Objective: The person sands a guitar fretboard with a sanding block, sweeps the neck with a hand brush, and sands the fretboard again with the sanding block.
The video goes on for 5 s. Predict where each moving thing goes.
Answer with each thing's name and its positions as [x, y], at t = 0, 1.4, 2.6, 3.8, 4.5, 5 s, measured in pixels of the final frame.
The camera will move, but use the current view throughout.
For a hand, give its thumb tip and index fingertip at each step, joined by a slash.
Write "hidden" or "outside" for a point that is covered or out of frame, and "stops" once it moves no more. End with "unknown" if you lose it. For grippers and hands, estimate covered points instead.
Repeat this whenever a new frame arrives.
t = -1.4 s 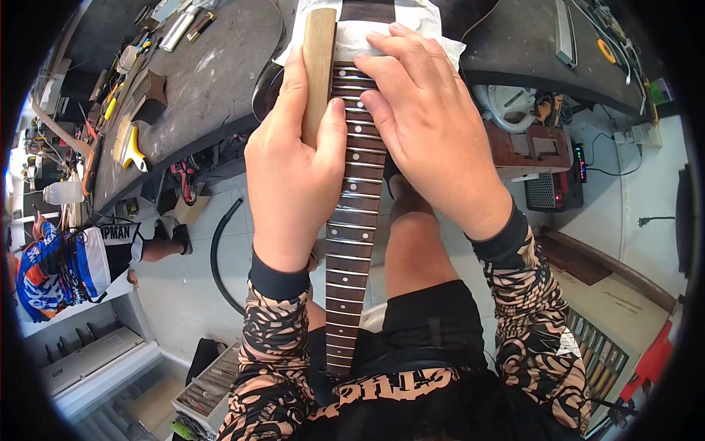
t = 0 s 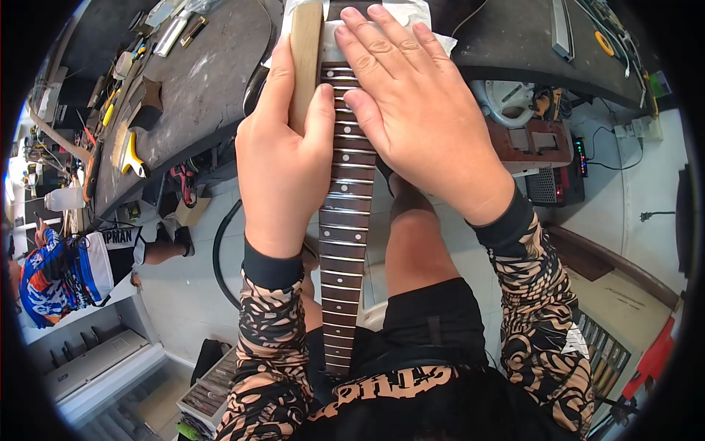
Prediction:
tan sanding block: [304, 66] [302, 111] [303, 67] [304, 67] [303, 94] [302, 74]
left hand: [324, 103]/[287, 50] [325, 117]/[286, 63] [330, 95]/[290, 45] [329, 96]/[290, 43] [324, 112]/[290, 58] [324, 100]/[291, 50]

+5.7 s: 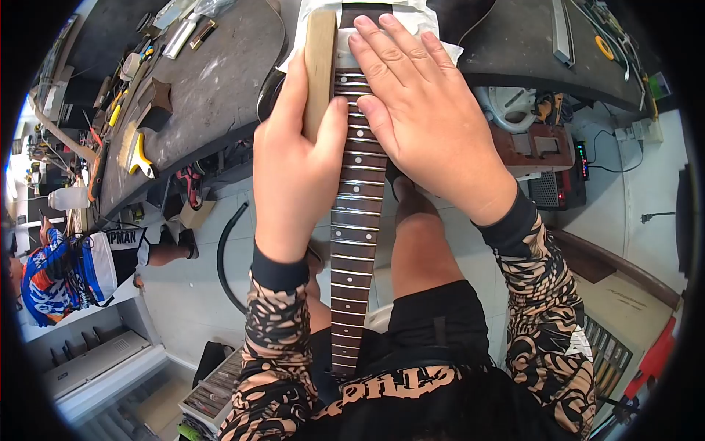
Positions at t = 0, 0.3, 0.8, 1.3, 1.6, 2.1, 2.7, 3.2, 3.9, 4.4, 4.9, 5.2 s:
tan sanding block: [318, 77] [321, 73] [318, 103] [319, 94] [319, 105] [319, 82] [316, 171] [317, 153] [318, 168] [318, 173] [319, 174] [318, 188]
left hand: [338, 107]/[306, 57] [339, 106]/[308, 54] [338, 116]/[306, 64] [340, 110]/[307, 57] [337, 126]/[305, 67] [337, 113]/[304, 59] [336, 192]/[296, 131] [338, 182]/[298, 122] [337, 175]/[297, 116] [336, 191]/[297, 132] [337, 186]/[299, 128] [339, 194]/[297, 134]

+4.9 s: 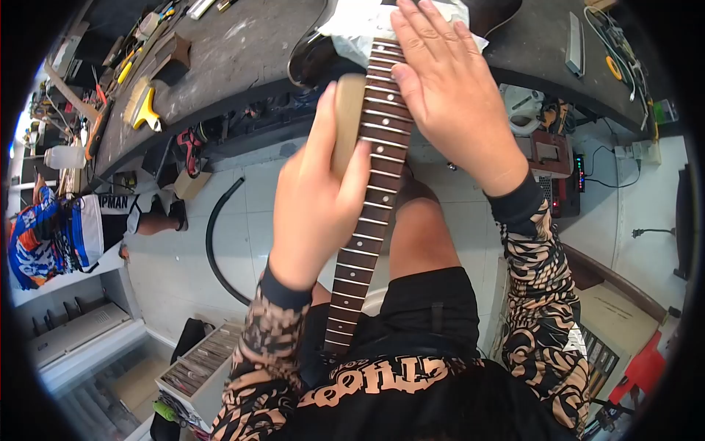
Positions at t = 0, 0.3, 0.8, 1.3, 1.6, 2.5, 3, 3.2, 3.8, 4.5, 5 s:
tan sanding block: [347, 129] [345, 142] [344, 140] [345, 140] [339, 177] [343, 162] [351, 103] [347, 140] [343, 151] [350, 115] [346, 144]
left hand: [364, 143]/[334, 84] [365, 151]/[332, 88] [360, 158]/[327, 96] [361, 157]/[331, 95] [356, 179]/[324, 113] [360, 162]/[328, 98] [370, 123]/[342, 67] [368, 140]/[339, 81] [361, 153]/[335, 92] [369, 128]/[341, 73] [366, 149]/[338, 88]
right hand: [403, 71]/[408, 17] [404, 71]/[406, 17] [402, 71]/[406, 16] [401, 73]/[406, 19] [402, 71]/[405, 17] [402, 71]/[407, 16] [406, 71]/[417, 21] stops

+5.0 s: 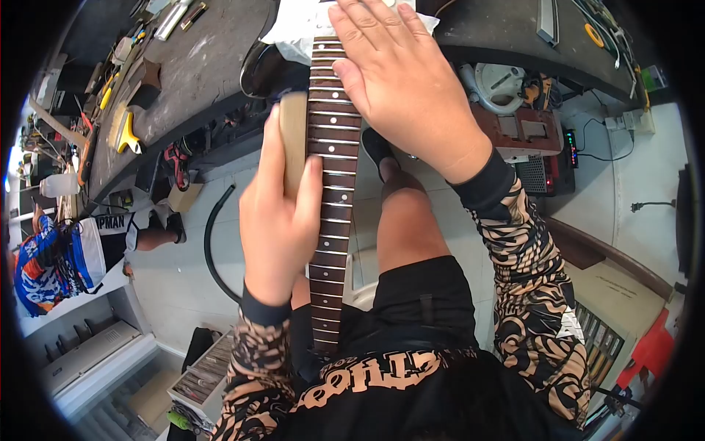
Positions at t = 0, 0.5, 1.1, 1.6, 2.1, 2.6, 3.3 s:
tan sanding block: [294, 148] [295, 104] [294, 137] [294, 132] [295, 126] [294, 147] [297, 112]
left hand: [314, 150]/[279, 95] [314, 127]/[281, 77] [314, 143]/[280, 91] [316, 139]/[281, 90] [314, 140]/[279, 88] [311, 171]/[269, 119] [315, 142]/[274, 89]
right hand: [345, 67]/[352, 13] [346, 67]/[349, 13] [344, 67]/[349, 15] [344, 67]/[349, 12] [343, 69]/[347, 14] [340, 70]/[336, 15] [339, 66]/[328, 13]

